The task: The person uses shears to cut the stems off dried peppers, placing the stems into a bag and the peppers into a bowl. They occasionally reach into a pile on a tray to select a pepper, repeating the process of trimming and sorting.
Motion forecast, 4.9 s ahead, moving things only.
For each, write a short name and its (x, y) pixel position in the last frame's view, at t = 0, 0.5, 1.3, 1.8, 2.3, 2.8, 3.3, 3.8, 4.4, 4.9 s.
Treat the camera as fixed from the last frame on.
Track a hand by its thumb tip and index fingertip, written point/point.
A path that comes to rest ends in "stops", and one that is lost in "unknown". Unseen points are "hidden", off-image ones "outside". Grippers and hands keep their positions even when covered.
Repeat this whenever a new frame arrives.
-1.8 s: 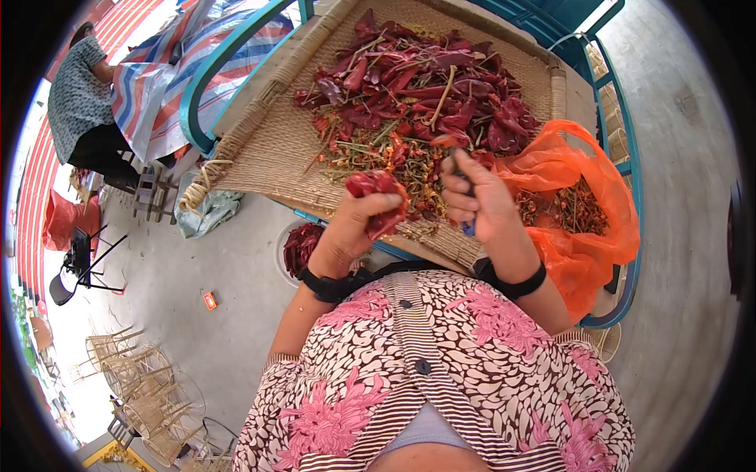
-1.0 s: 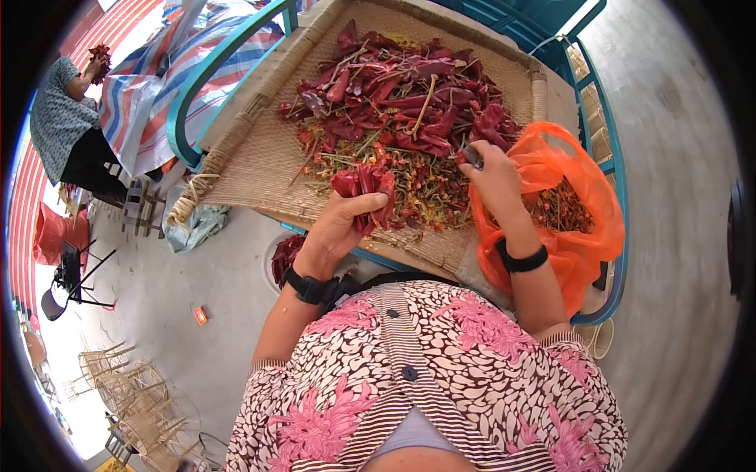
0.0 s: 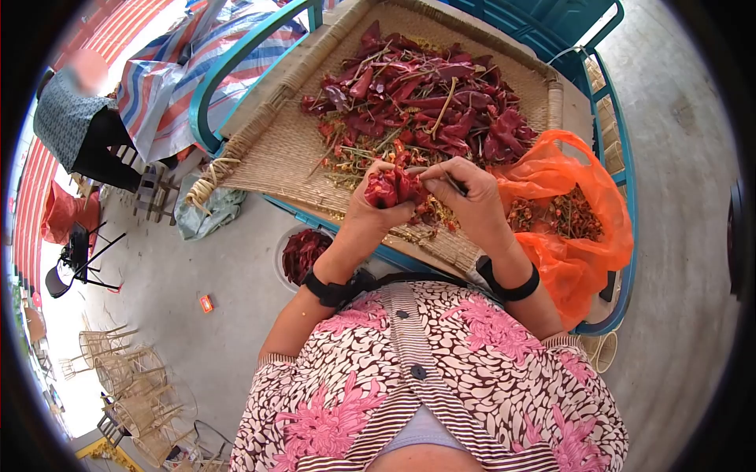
small blue-handled shears: (455, 184) (458, 181) (448, 181) (441, 201) (435, 194) (427, 186) (419, 187) (437, 217) (428, 198) (424, 202)
bunch of dried red peppers: (395, 189) (396, 194) (391, 191) (382, 201) (377, 196) (367, 187) (371, 188) (365, 192) (372, 194) (373, 197)
left hand: (413, 206)/(400, 174) (419, 204)/(418, 182) (412, 198)/(412, 186) (403, 221)/(404, 203) (398, 206)/(396, 183) (396, 198)/(387, 176) (395, 204)/(392, 182) (392, 207)/(387, 187) (394, 211)/(389, 190) (397, 215)/(392, 194)
right hand: (428, 185)/(429, 173) (429, 185)/(430, 176) (419, 179)/(426, 180) (429, 168)/(426, 176) (435, 178)/(443, 176) (419, 197)/(438, 192) (417, 198)/(430, 190) (413, 191)/(409, 216) (418, 208)/(437, 202) (418, 211)/(436, 205)

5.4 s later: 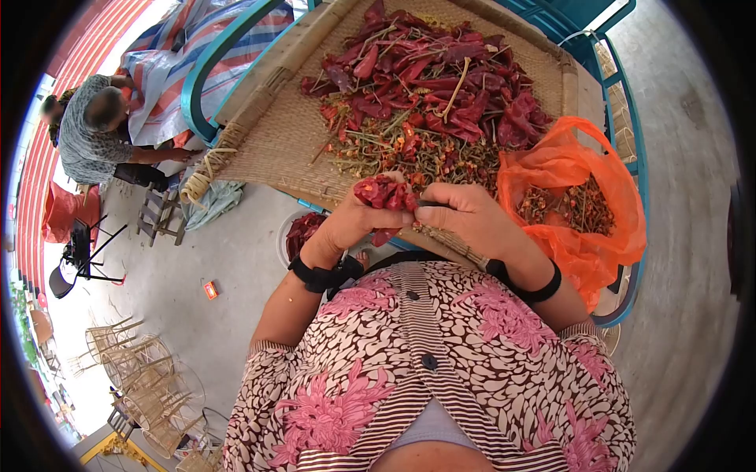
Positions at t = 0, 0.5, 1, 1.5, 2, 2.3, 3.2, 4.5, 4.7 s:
small blue-handled shears: (432, 204) (468, 193) (459, 196) (436, 208) (468, 197) (445, 209) (420, 193) (443, 218) (478, 187)
bunch of dried red peppers: (385, 198) (394, 204) (389, 196) (396, 213) (380, 220) (382, 220) (351, 196) (369, 202) (366, 214)
left hand: (410, 217)/(404, 201) (411, 222)/(410, 202) (416, 216)/(412, 196) (411, 226)/(415, 204) (407, 229)/(403, 196) (403, 225)/(405, 197) (381, 205)/(375, 178) (394, 212)/(388, 183) (394, 222)/(387, 202)
right hand: (420, 214)/(426, 214) (468, 157)/(458, 178) (428, 206)/(430, 190) (430, 212)/(444, 200) (432, 192)/(428, 173) (427, 209)/(429, 192) (409, 201)/(417, 190) (431, 177)/(426, 198) (474, 145)/(458, 161)

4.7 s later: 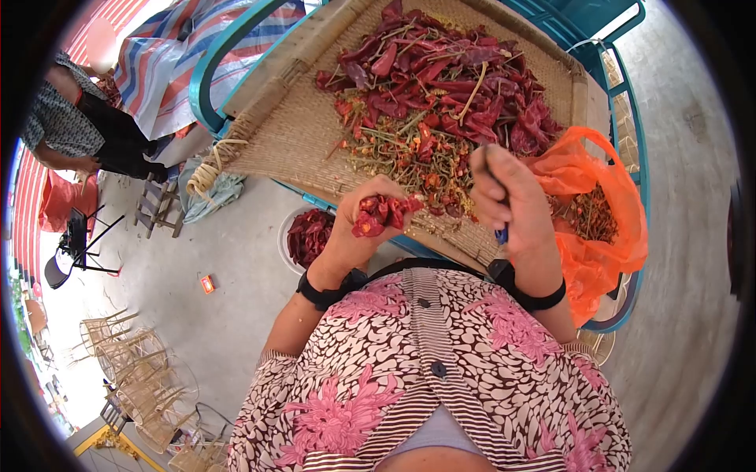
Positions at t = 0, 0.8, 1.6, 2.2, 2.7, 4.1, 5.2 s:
small blue-handled shears: (497, 192) (438, 206) (485, 185) (482, 212) (494, 129) (471, 166) (481, 191)
bunch of dried red peppers: (383, 214) (379, 200) (316, 242) (306, 263) hidden hidden hidden
bunch of dried red peppers: hidden hidden hidden hidden hidden (446, 166) (444, 199)
left hand: (410, 223)/(405, 202) (409, 211)/(404, 190) (332, 259)/(328, 242) (303, 256)/(298, 255) (320, 251)/(316, 242) (455, 171)/(453, 144) (432, 182)/(443, 180)
right hand: (496, 150)/(479, 165) (429, 217)/(434, 199) (484, 154)/(468, 161) (480, 175)/(460, 184) (470, 128)/(481, 116) (459, 171)/(458, 153) (454, 181)/(453, 174)

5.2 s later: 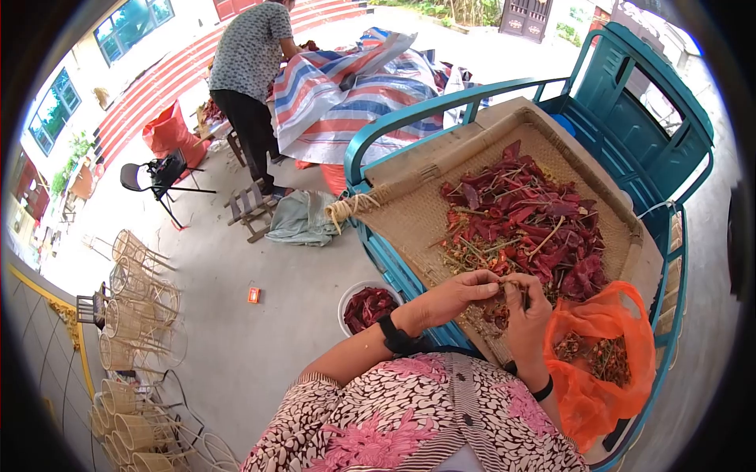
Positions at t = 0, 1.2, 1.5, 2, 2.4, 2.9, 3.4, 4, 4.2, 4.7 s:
small blue-handled shears: (523, 296) (560, 287) (553, 272) (569, 289) (532, 307) (568, 293) (551, 314) (535, 344) (524, 353) (562, 296)
bunch of dried red peppers: (499, 295) (471, 289) (495, 310) (505, 277) (518, 262) (525, 284) (525, 304) (515, 329) (497, 347) (467, 314)
left hand: (495, 281)/(502, 285) (482, 297)/(474, 287) (496, 320)/(495, 307) (521, 285)/(518, 282) (523, 265)/(530, 260) (526, 302)/(530, 275) (533, 314)/(542, 289) (512, 336)/(514, 328) (505, 356)/(505, 351) (484, 304)/(482, 296)
right hand: (509, 284)/(510, 279) (549, 289)/(560, 285) (547, 275)/(557, 271) (561, 281)/(566, 290) (519, 295)/(524, 293) (554, 282)/(550, 276) (544, 304)/(550, 299) (534, 318)/(533, 317) (535, 321)/(535, 320) (555, 299)/(562, 296)

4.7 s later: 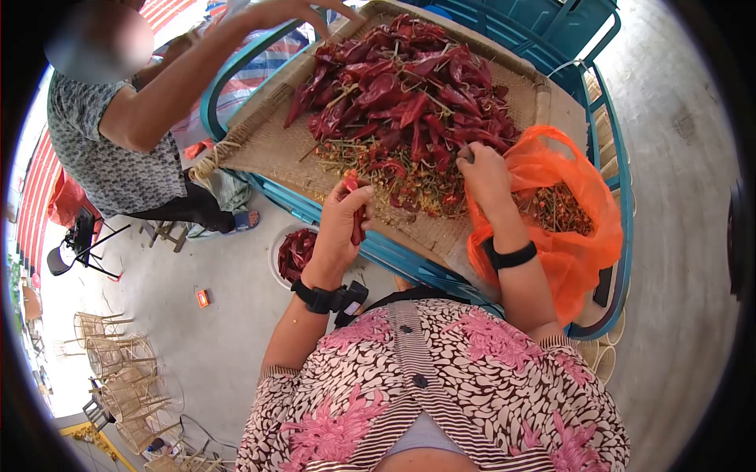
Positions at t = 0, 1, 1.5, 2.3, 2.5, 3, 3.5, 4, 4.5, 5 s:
small blue-handled shears: (467, 155) (452, 172) (450, 186) (471, 139) (467, 142) (434, 171) (424, 180) (416, 196) (440, 224) hidden
bunch of dried red peppers: (356, 206) (410, 176) (407, 196) (397, 198) (394, 192) (401, 178) (396, 195) (395, 212) (397, 208) (390, 203)
left hand: (368, 189)/(365, 182) (425, 174)/(424, 166) (422, 191)/(416, 184) (410, 192)/(408, 178) (408, 185)/(401, 174) (414, 166)/(403, 155) (414, 196)/(408, 181) (408, 205)/(407, 199) (410, 210)/(412, 202) (399, 192)/(406, 187)
right hand: (460, 160)/(467, 155) (430, 171)/(430, 160) (425, 178)/(427, 178) (470, 145)/(476, 133) (464, 149)/(472, 134) (419, 179)/(426, 164) (403, 184)/(400, 176) (401, 193)/(406, 187) (425, 185)/(420, 186) (455, 154)/(460, 149)

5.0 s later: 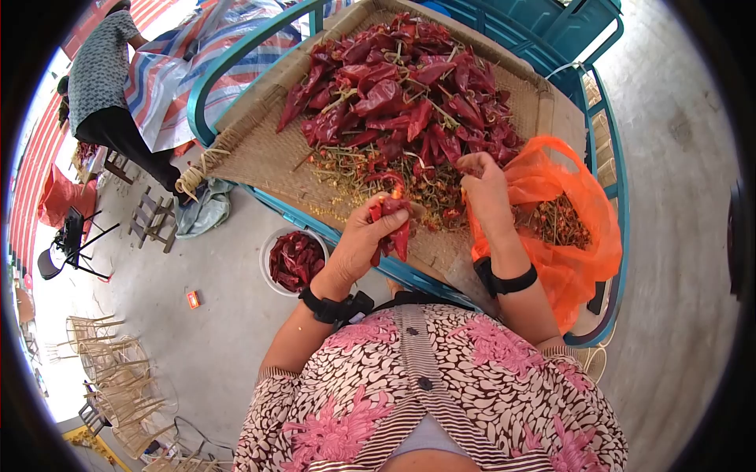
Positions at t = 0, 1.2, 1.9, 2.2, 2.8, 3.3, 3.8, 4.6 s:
small blue-handled shears: hidden (451, 171) (455, 196) (457, 205) (454, 220) (454, 221) (449, 216) (438, 248)
bunch of dried red peppers: (392, 223) (406, 194) (394, 213) (397, 208) (402, 218) (395, 221) (403, 219) (387, 236)
long-stemmed dried red pepper: hidden hidden hidden (434, 179) (438, 187) (444, 196) (433, 196) hidden
left hand: (403, 212)/(409, 206) (427, 195)/(415, 178) (412, 208)/(408, 198) (415, 198)/(411, 191) (421, 222)/(418, 214) (415, 217)/(412, 214) (412, 199)/(414, 194) (406, 235)/(406, 229)
right hand: (460, 168)/(464, 162) (426, 172)/(430, 169) (441, 163)/(452, 165) (429, 189)/(430, 184) (437, 193)/(436, 194) (432, 206)/(432, 204) (426, 203)/(432, 202) (423, 217)/(425, 214)

